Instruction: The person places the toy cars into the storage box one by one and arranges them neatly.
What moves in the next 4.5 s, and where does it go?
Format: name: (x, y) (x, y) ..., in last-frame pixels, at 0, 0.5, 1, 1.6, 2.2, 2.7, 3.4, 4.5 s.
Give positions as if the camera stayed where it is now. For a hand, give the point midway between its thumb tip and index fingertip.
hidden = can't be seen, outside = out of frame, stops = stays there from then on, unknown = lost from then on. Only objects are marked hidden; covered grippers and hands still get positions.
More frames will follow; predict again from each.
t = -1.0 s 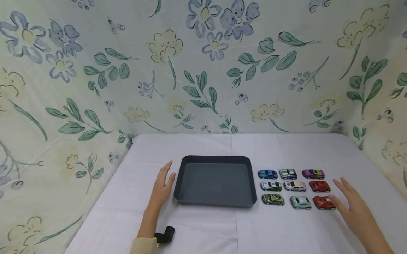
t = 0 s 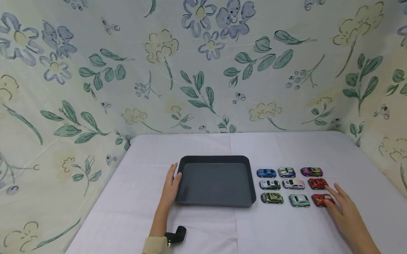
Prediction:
red toy car with white roof graphic: (322, 200) (322, 200) (322, 200) (323, 200) (322, 199) (316, 198) (297, 197) (258, 190)
right hand: (332, 191) (326, 194) (325, 196) (331, 199) (328, 196) (320, 195) (299, 197) (261, 191)

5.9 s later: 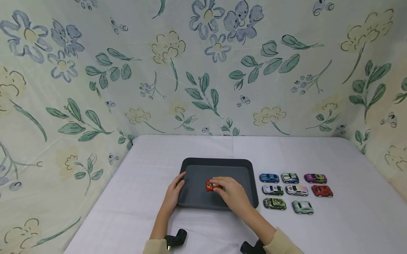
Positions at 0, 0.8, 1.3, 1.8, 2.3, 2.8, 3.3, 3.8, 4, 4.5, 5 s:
red toy car with white roof graphic: (214, 186) (202, 196) stops
right hand: (215, 187) (202, 197) (202, 197) (205, 195) (213, 192) (222, 190) (232, 193) (246, 199) (252, 201) (266, 203) (269, 202)

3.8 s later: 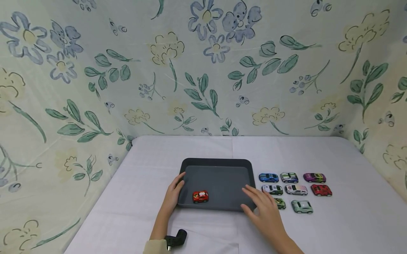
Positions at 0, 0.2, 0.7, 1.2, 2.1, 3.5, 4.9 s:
right hand: (246, 198) (252, 200) (266, 202) (268, 202) (294, 196) (322, 189) (326, 188)

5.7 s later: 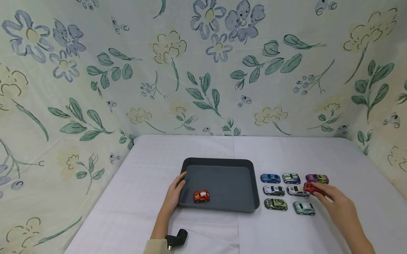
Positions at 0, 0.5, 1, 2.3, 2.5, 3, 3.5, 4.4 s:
red toy car with dark markings: (314, 188) (300, 189) (280, 190) (222, 190) (215, 186) (204, 181) (203, 185) (203, 185)
right hand: (318, 187) (302, 189) (283, 191) (222, 191) (215, 188) (203, 181) stops

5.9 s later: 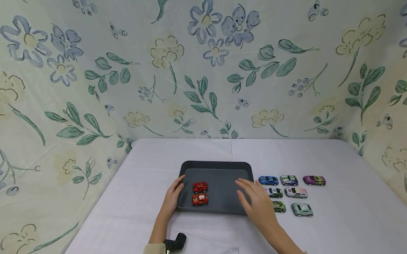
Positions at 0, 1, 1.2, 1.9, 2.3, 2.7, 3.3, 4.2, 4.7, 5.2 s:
purple toy car: (314, 181) (314, 181) (314, 181) (314, 181) (314, 181) (314, 181) (315, 179) (311, 181) (299, 185) (279, 189)
right hand: (241, 188) (273, 198) (287, 195) (320, 184) (324, 178) (321, 178) (322, 179) (317, 183) (304, 186) (284, 191)

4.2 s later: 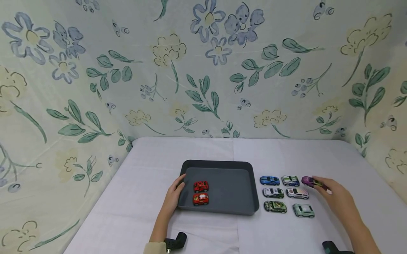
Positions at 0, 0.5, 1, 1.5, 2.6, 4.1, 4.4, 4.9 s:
purple toy car: (313, 183) (301, 186) (280, 190) (251, 196) (208, 176) (202, 175) stops
right hand: (319, 184) (306, 187) (286, 192) (258, 197) (211, 176) (210, 173) (212, 174) (222, 179)

